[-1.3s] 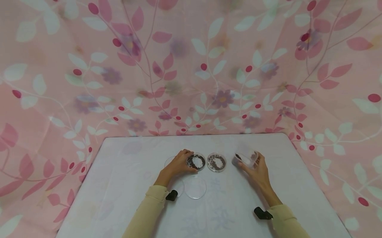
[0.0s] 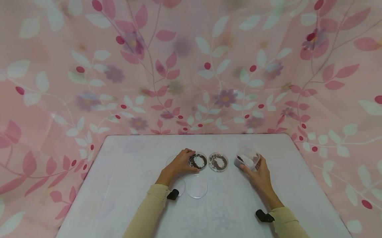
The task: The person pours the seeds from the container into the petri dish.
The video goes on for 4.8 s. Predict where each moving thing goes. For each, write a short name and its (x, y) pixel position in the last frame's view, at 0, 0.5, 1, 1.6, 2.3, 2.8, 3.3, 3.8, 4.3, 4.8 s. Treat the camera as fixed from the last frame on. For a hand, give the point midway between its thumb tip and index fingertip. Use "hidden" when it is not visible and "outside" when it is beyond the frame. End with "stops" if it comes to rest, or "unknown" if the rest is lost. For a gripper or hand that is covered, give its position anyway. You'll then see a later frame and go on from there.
clear petri dish lid: (197, 187) (197, 187) (197, 187) (197, 187) (196, 186) (196, 187) (198, 183) (205, 172) (212, 157) (214, 155)
right hand: (249, 160) (251, 155) (217, 161) (194, 184) (193, 188) (194, 188) (196, 184) (201, 172) (209, 156) (210, 154)

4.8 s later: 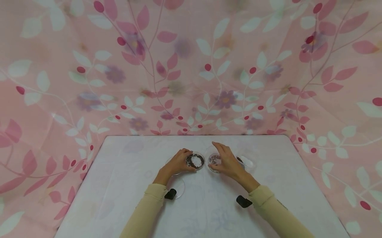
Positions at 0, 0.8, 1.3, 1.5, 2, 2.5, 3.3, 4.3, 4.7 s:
clear petri dish lid: (214, 155) (208, 157) (206, 157) (206, 158) (203, 158) (201, 159) (197, 159) (195, 162) (196, 162)
right hand: (210, 154) (205, 157) (204, 157) (203, 158) (201, 157) (200, 159) (192, 161) (188, 165) (188, 166)

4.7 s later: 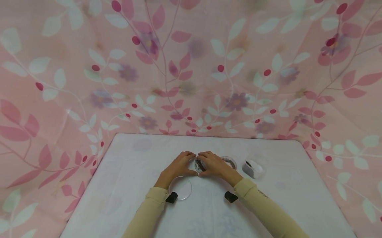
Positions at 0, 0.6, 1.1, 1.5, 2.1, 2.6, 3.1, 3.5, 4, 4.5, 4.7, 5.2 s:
clear plastic seed container: (253, 167) (253, 167) (253, 167) (253, 167) (253, 167) (253, 167) (253, 167) (258, 166) (258, 166) (258, 165) (256, 163) (252, 157)
left hand: (196, 165) (187, 164) (181, 167) stops
right hand: (196, 167) (196, 168) (196, 168) (196, 168) (203, 159) (245, 152) (262, 166) (260, 166) (260, 167) (259, 165) (258, 163) (251, 155)

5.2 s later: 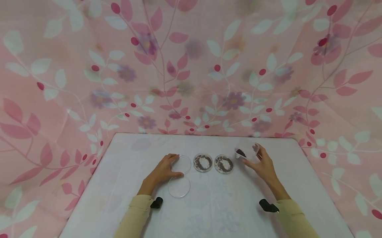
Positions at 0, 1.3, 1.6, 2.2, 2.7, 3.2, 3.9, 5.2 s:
clear plastic seed container: (248, 154) (202, 148) (194, 149) (189, 155) stops
right hand: (248, 153) (202, 147) (195, 149) (190, 153) stops

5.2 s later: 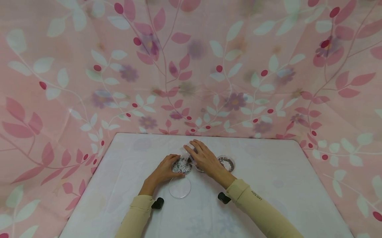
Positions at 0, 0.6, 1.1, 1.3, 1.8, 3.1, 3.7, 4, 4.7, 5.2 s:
clear plastic seed container: (189, 155) (189, 155) (189, 155) (190, 154) (195, 154) (238, 153) (253, 163) (254, 165) stops
right hand: (189, 153) (189, 153) (190, 152) (191, 153) (197, 154) (237, 154) (254, 164) (257, 167) stops

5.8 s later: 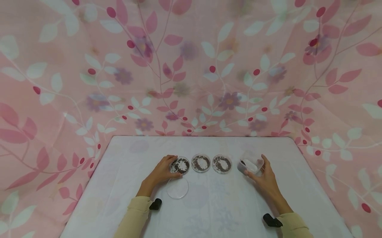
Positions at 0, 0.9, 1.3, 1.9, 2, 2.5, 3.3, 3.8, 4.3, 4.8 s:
clear petri dish lid: (177, 188) (177, 188) (177, 188) (177, 187) (177, 187) (178, 187) (185, 182) (194, 162) (198, 155) (196, 153)
right hand: (254, 164) (200, 166) (181, 183) (176, 189) (176, 189) (177, 188) (183, 182) (192, 162) (196, 153) (194, 152)

